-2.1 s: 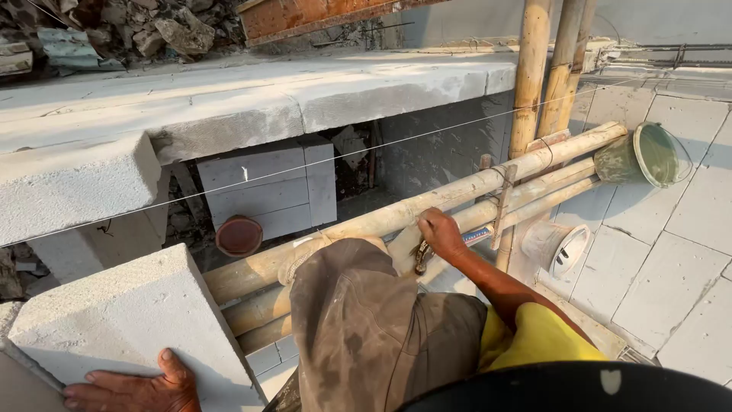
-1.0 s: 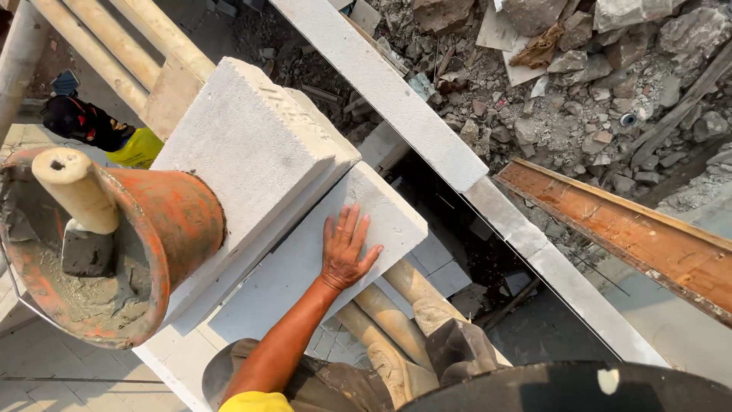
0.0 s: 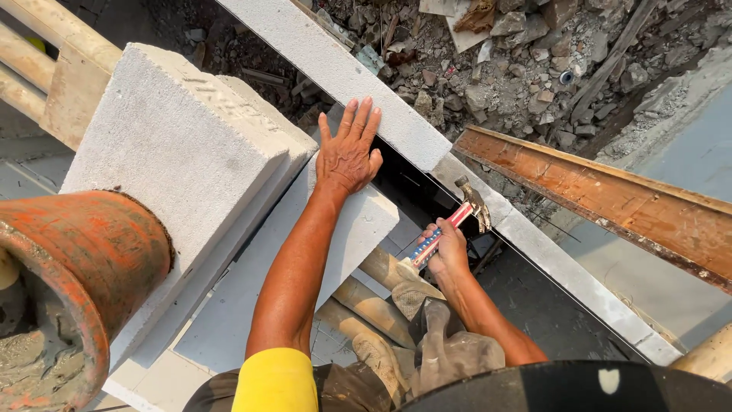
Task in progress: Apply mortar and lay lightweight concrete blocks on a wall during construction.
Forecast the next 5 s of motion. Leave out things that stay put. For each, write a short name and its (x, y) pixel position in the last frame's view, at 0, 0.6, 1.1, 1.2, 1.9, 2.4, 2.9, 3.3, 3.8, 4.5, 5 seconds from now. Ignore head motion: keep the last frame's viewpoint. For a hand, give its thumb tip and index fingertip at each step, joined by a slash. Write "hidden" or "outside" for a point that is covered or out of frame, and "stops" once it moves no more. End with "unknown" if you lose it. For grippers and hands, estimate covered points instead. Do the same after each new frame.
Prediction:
claw hammer with stars-and-stripes handle: (451, 225) (468, 267) (264, 29) (265, 32) (456, 248) (477, 240) (438, 204) (472, 267) (361, 87) (396, 144) (416, 246)
left hand: (374, 152)/(376, 109) (376, 155)/(378, 112) (383, 150)/(375, 120) (380, 154)/(370, 123) (372, 143)/(371, 106) (363, 140)/(366, 98) (365, 141)/(365, 98) (366, 140)/(363, 99) (364, 139)/(360, 100) (361, 156)/(350, 119) outside
right hand: (436, 216)/(438, 220) (487, 304)/(487, 294) (296, 79)/(298, 41) (293, 72)/(297, 46) (457, 274)/(461, 269) (463, 232)/(461, 240) (432, 205)/(431, 211) (484, 288)/(481, 292) (370, 129)/(384, 115) (386, 184)/(395, 178) (398, 256)/(405, 257)

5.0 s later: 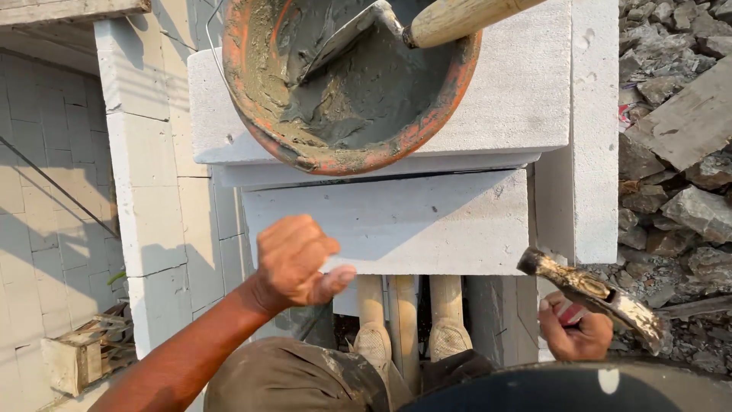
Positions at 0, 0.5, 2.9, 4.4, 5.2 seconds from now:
claw hammer with stars-and-stripes handle: (575, 309) outside hidden outside outside
orange mortar bucket: (350, 66) (354, 79) (405, 410) (409, 340) (427, 357)
wooden-handled trowel: (395, 25) (395, 25) (395, 25) (435, 342) outside
left hand: (350, 267)/(322, 247) outside/(202, 7) outside (348, 337)/(357, 328) (381, 369)/(384, 349)
right hand: (547, 303)/(550, 308) outside outside outside outside

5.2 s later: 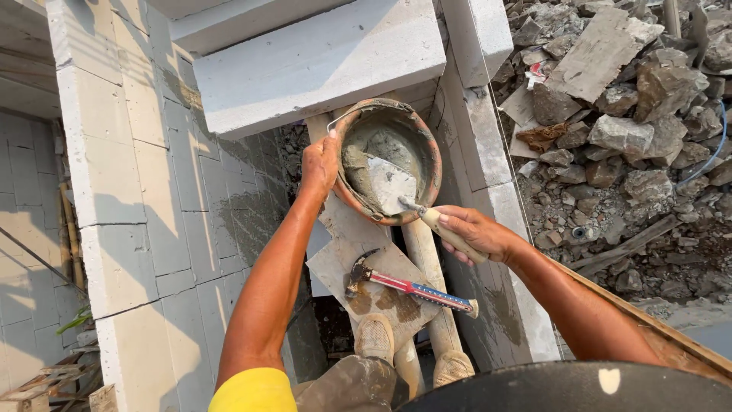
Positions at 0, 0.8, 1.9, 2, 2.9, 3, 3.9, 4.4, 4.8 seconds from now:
orange mortar bucket: (383, 161) (377, 167) (382, 161) (385, 163) (382, 168) (381, 163) (397, 171) (407, 184) (395, 176)
wooden-handled trowel: (414, 207) (495, 142) (497, 202) (500, 223) (484, 226) (499, 225) (508, 253) (436, 227) (596, 207)
left hand: (334, 133)/(338, 140) (313, 135)/(326, 143) (326, 130)/(337, 137) (326, 134)/(337, 139) (322, 144)/(335, 149) (320, 139)/(334, 143) (344, 157)/(350, 147) (358, 175)/(363, 165) (343, 160)/(350, 152)
right hand: (436, 216)/(422, 215) (487, 166)/(501, 152) (493, 220)/(486, 220) (496, 240)/(489, 243) (498, 262)/(479, 255) (503, 260)/(494, 249) (498, 288)/(505, 276) (446, 248)/(442, 242) (586, 260)/(576, 242)

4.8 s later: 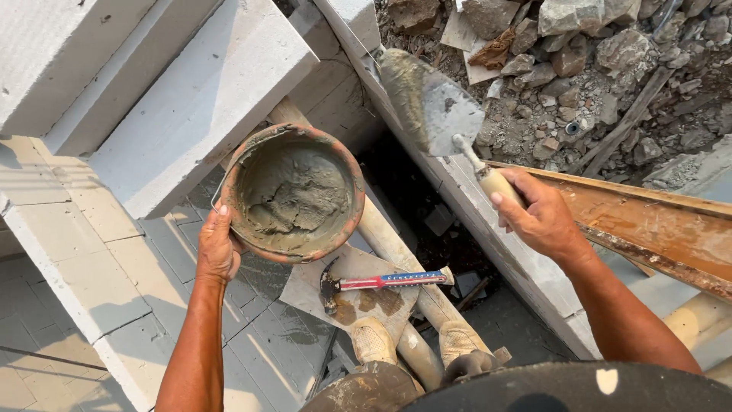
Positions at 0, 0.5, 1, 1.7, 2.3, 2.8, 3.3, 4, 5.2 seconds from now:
orange mortar bucket: (293, 193) (285, 181) (281, 184) (273, 185) (274, 190) (283, 194) (300, 218) (293, 201) (275, 186)
wooden-handled trowel: (467, 149) (493, 173) (500, 189) (451, 100) (499, 166) (568, 192) (347, 225) (556, 188) (579, 272)
left hand: (225, 206)/(236, 192) (219, 197)/(230, 184) (217, 199)/(229, 186) (207, 202)/(217, 191) (209, 204)/(220, 197) (231, 211)/(234, 196) (264, 232)/(251, 215) (244, 219)/(247, 208) (227, 206)/(234, 198)
right hand: (489, 202)/(481, 185) (497, 200)/(509, 188) (522, 195)/(526, 201) (466, 112)/(474, 101) (509, 163)/(525, 163) (583, 221)/(604, 218) (364, 240)/(373, 227) (559, 226)/(570, 211) (591, 285)/(602, 279)

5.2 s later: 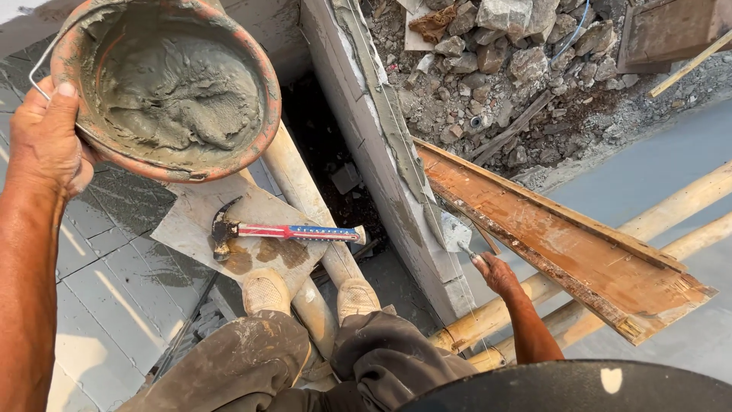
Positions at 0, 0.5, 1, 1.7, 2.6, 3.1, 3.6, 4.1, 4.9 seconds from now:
orange mortar bucket: (167, 87) (190, 103) (184, 119) (174, 99) (167, 79) (158, 72) (160, 80) (166, 91) (169, 85)
wooden-handled trowel: (467, 250) (436, 160) (279, 133) (410, 72) outside outside outside outside (418, 6)
left hand: (78, 95)/(93, 86) (126, 113)/(115, 86) (138, 133)/(100, 90) (73, 94)/(92, 73) (77, 70)/(85, 51) (71, 65)/(80, 49) (72, 67)/(79, 49) stops
right hand: (473, 261)/(481, 257) (444, 191)/(454, 167) (304, 137)/(296, 129) (403, 92)/(422, 70) outside outside outside (367, 5)/outside (416, 31)/(432, 8)

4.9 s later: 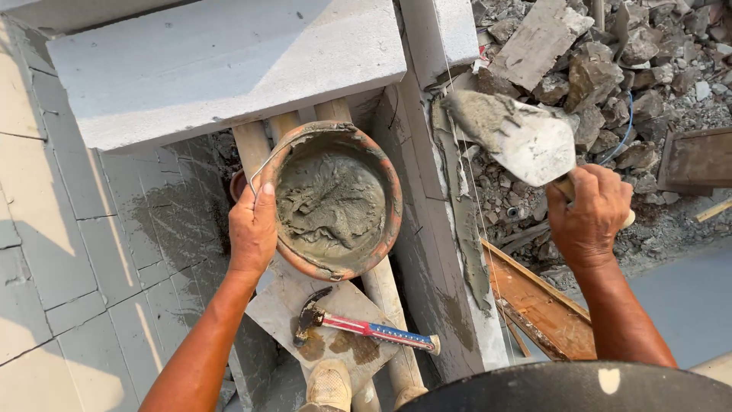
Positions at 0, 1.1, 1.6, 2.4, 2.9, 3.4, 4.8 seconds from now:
orange mortar bucket: (331, 200) (324, 201) (283, 209) (274, 226) (276, 223) (288, 215) (278, 227)
wooden-handled trowel: (549, 169) (549, 126) (338, 253) (323, 244) stops
white lightweight concrete block: (229, 69) (229, 69) (229, 69) (247, 58) (248, 71) (263, 103) (245, 78)
left hand: (269, 187)/(270, 167) (260, 188)/(261, 170) (191, 233)/(207, 217) (164, 255)/(196, 241) (155, 208)/(196, 199) (203, 197)/(223, 196) (83, 92)/(102, 115)
right hand: (542, 186)/(564, 176) (567, 171)/(577, 167) (368, 277)/(359, 257) (378, 57)/(409, 63) (378, 96)/(399, 85) (389, 123)/(409, 108) (406, 49)/(429, 75)

